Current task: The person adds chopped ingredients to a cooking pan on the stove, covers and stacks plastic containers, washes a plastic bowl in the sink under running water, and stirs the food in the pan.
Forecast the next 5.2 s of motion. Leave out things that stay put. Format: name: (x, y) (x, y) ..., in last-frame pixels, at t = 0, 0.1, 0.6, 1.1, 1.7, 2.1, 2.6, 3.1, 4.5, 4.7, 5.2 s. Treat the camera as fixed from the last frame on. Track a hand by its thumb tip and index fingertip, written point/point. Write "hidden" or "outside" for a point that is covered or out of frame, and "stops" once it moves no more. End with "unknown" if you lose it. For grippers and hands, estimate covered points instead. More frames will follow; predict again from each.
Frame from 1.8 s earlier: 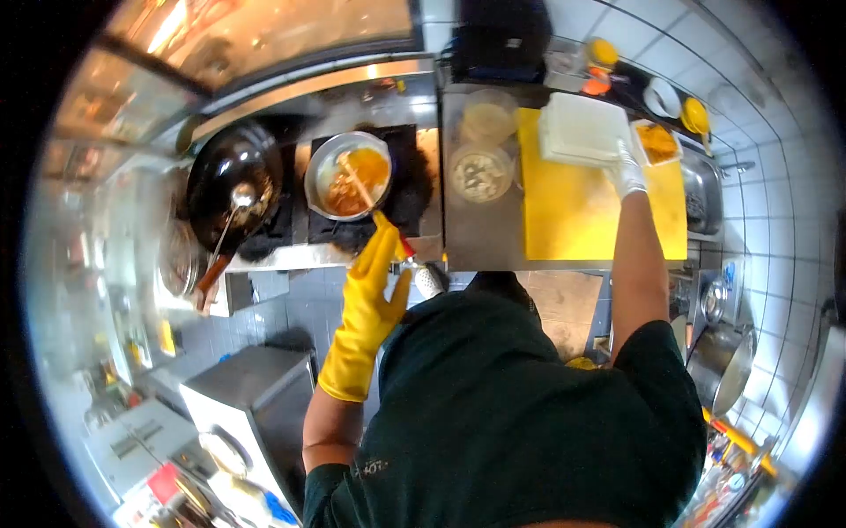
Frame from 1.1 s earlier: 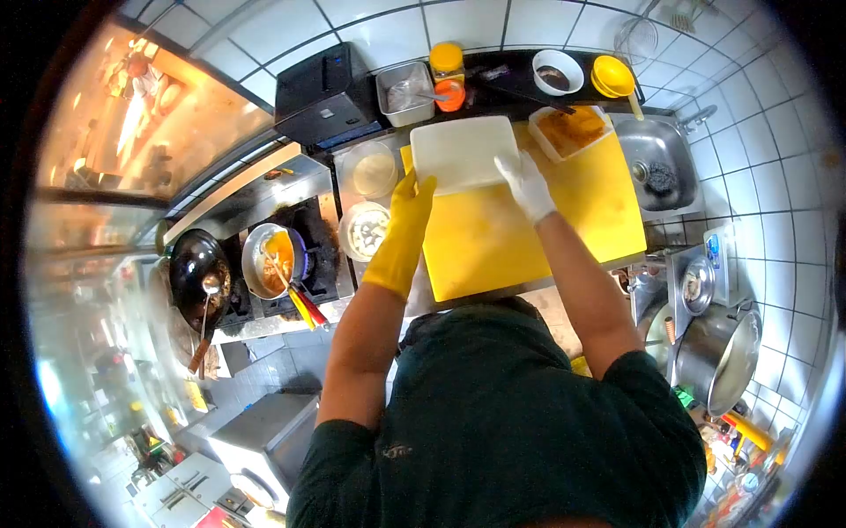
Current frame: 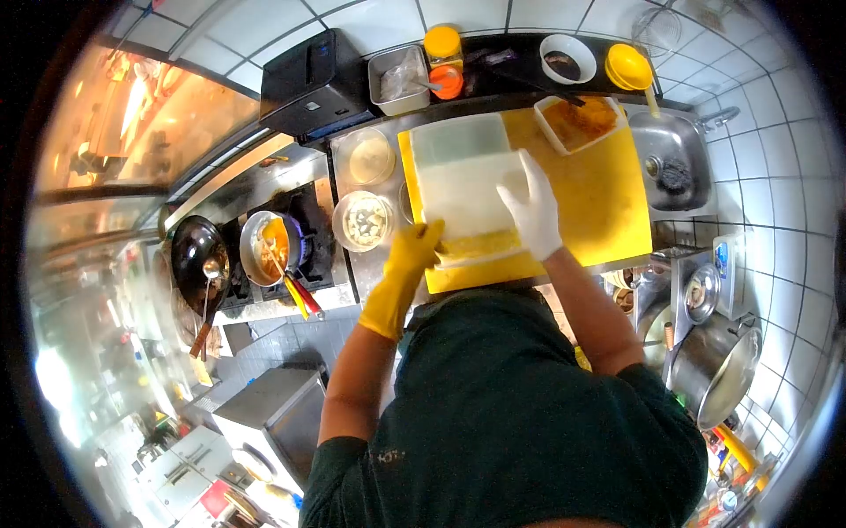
translucent white plastic lid: (473, 194) (461, 166) (455, 150) (451, 115) stops
long metal spoon with yellow handle: (284, 277) (284, 277) (284, 277) (284, 277) (284, 277) (281, 271) (245, 314) (276, 277) (471, 282) (460, 289) (431, 284)
left hand: (441, 222)/(438, 243) (428, 188)/(420, 205) (425, 173)/(416, 188) (392, 133)/(407, 147) (284, 338)/(267, 322) (290, 308)/(292, 291) (254, 356)/(246, 343) (287, 317)/(281, 305) (445, 337)/(462, 325) (430, 339)/(444, 330) (401, 338)/(413, 329)
right hand: (500, 190)/(525, 153) (489, 164)/(508, 128) (471, 163)/(484, 124) (495, 118)/(512, 99) (582, 234)/(590, 219) (528, 261)/(539, 241) (490, 297)/(505, 276) (488, 282)/(502, 259) (528, 240)/(513, 238) stops

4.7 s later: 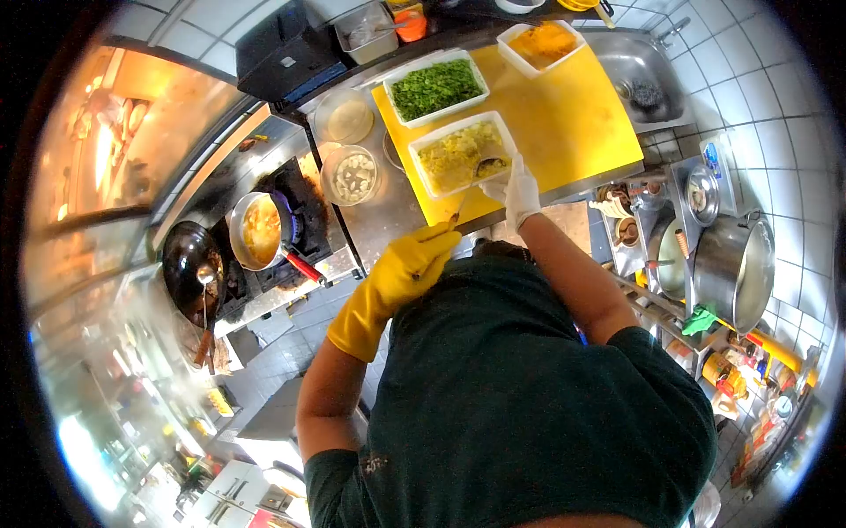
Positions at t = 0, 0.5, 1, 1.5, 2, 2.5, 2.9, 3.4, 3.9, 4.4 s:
long metal spoon with yellow handle: (464, 201) (431, 203) (398, 199) (236, 272) (247, 269) (254, 274) (336, 167) (459, 89) (456, 97) (423, 93)
left hand: (444, 252)/(458, 236) (412, 260)/(424, 243) (340, 239)/(354, 226) (264, 298)/(253, 287) (283, 308)/(279, 292) (289, 310)/(282, 291) (347, 244)/(353, 220) (471, 146)/(476, 131) (450, 139)/(457, 123) (386, 110)/(394, 104)
right hand: (519, 152)/(504, 158) (518, 157)/(505, 163) (499, 164)/(503, 161) (514, 158)/(506, 160) (528, 158)/(519, 165) (534, 142)/(528, 141) (492, 110)/(489, 93) (485, 111)/(485, 95) (481, 112)/(486, 90) (488, 114)/(488, 93)

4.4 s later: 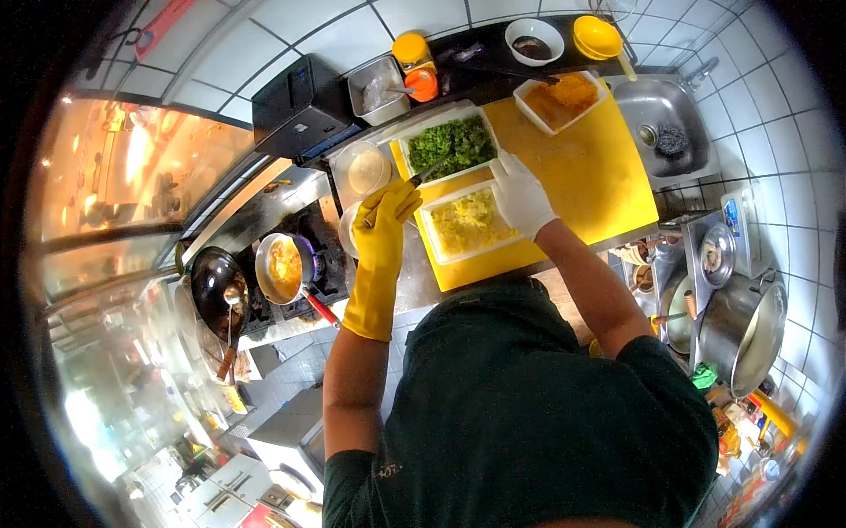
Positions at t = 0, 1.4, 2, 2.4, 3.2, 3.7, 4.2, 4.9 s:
long metal spoon with yellow handle: (428, 170) (276, 301) (283, 316) (277, 282) (285, 291) (279, 307) (279, 305) (286, 297)
left hand: (390, 193)/(398, 184) (280, 331)/(275, 322) (284, 351)/(281, 340) (286, 327)/(287, 314) (297, 328)/(296, 316) (277, 341)/(273, 332) (289, 344)/(287, 331) (323, 317)/(297, 297)
right hand: (496, 185)/(497, 162) (525, 227)/(527, 207) (535, 250)/(539, 231) (534, 245)/(539, 224) (536, 248)/(542, 228) (540, 257)/(546, 238) (550, 256)/(557, 235) (551, 224)/(562, 203)

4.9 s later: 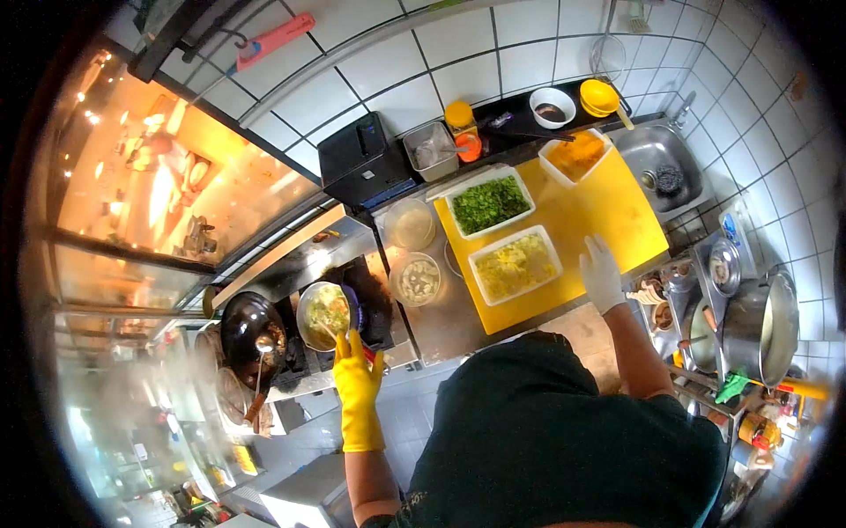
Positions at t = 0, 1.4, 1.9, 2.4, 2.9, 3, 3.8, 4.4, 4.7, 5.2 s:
translucent white plastic lid: (472, 178) (466, 182) (516, 250) (515, 261) (512, 260) (511, 258) (515, 261) stops
translucent white plastic lid: hidden hidden hidden hidden hidden hidden (478, 173) (487, 192) stops
left hand: (379, 354)/(354, 332) (431, 213)/(430, 217) (488, 292)/(489, 288) (488, 284)/(467, 266) (486, 279)/(477, 276) (487, 277)/(479, 275) (485, 279)/(468, 276) (481, 225)/(462, 202) (476, 230)/(466, 211) (458, 226)/(446, 211)
right hand: (583, 256)/(589, 238) (614, 261)/(616, 246) (567, 244)/(569, 230) (551, 253)/(554, 235) (528, 247)/(528, 215) (527, 247)/(527, 216) (506, 171)/(498, 167) (528, 189)/(523, 178) stops

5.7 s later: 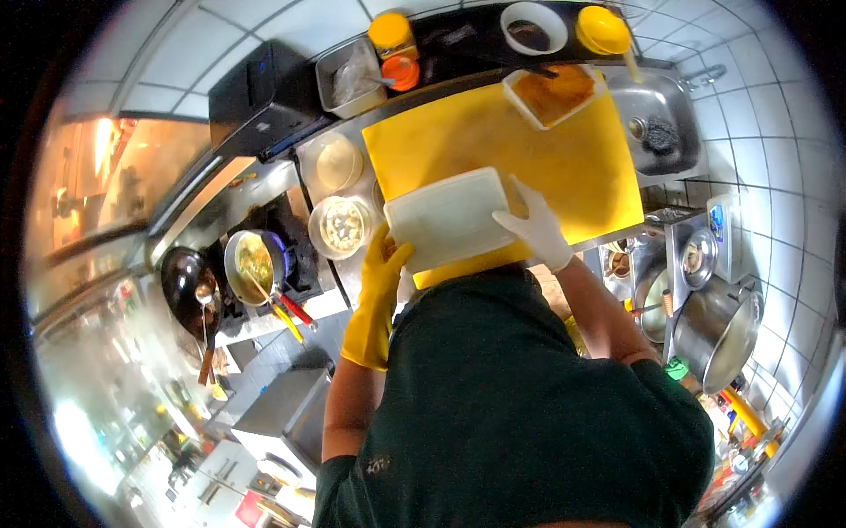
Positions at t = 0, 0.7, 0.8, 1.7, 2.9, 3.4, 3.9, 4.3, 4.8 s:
white tub of chopped yellow vegetables: (453, 240) (435, 167) (434, 165) hidden hidden hidden (429, 186) stops
white tub of chopped green herbs: (449, 222) (434, 157) (432, 157) (446, 198) (446, 198) (446, 198) (446, 198) (446, 198) (434, 189)
translucent white plastic lid: (448, 218) (431, 152) (429, 152) (394, 176) hidden hidden hidden hidden hidden
white tub of orange paste: (554, 92) (557, 93) (554, 92) (476, 167) (439, 170) (439, 170) (439, 170) (439, 170) (431, 161)
translucent rectangular plastic lid: hidden hidden hidden hidden hidden outside (449, 134) (429, 153) (427, 147)
left hand: (408, 242)/(395, 222) (388, 178)/(394, 174) (387, 176)/(394, 174) (372, 198)/(358, 177) unknown
right hand: (500, 211)/(509, 185) (574, 98)/(568, 108) (573, 100)/(570, 107) (512, 195)/(505, 191) (575, 219)/(577, 203) (579, 227)/(583, 213) (557, 182)/(557, 159) (501, 164)/(506, 134) (500, 162)/(517, 121)

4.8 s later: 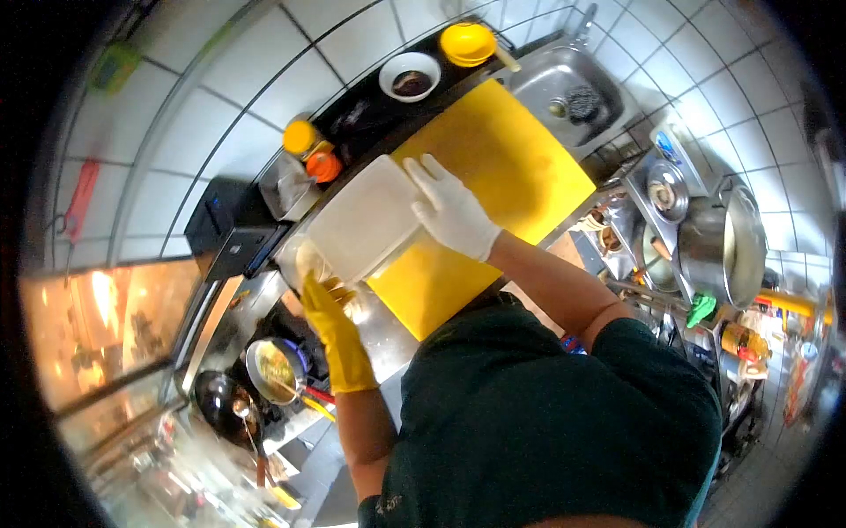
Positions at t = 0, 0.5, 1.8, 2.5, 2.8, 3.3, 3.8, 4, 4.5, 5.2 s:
white tub of chopped green herbs: (383, 249) hidden (369, 233) stops
translucent rectangular plastic lid: (365, 218) (352, 226) (326, 254) stops
long metal spoon with yellow handle: (299, 395) (299, 395) (299, 395) (299, 395) (299, 395) (299, 395) (299, 395) (299, 395) (285, 391) (281, 410)
steel bowl of shrimp: (666, 190) (666, 190) (666, 190) (654, 195) (574, 165) (329, 223) stops
left hand: (310, 276)/(313, 271) (319, 244)/(326, 246) (344, 317)/(342, 299) (331, 316)/(327, 299) (335, 322)/(332, 306) (352, 359)/(347, 341) (367, 406)/(362, 391) (363, 420)/(350, 413) (318, 407)/(309, 398) (303, 427)/(297, 422)
right hand: (415, 204)/(413, 165) (377, 203)/(369, 161) (604, 221)/(610, 214) (652, 215)/(646, 220) (603, 197)/(598, 190) (372, 210)/(371, 201) (427, 201)/(419, 189) (440, 229)/(434, 213) (429, 301)/(421, 285) (516, 305)/(515, 292)

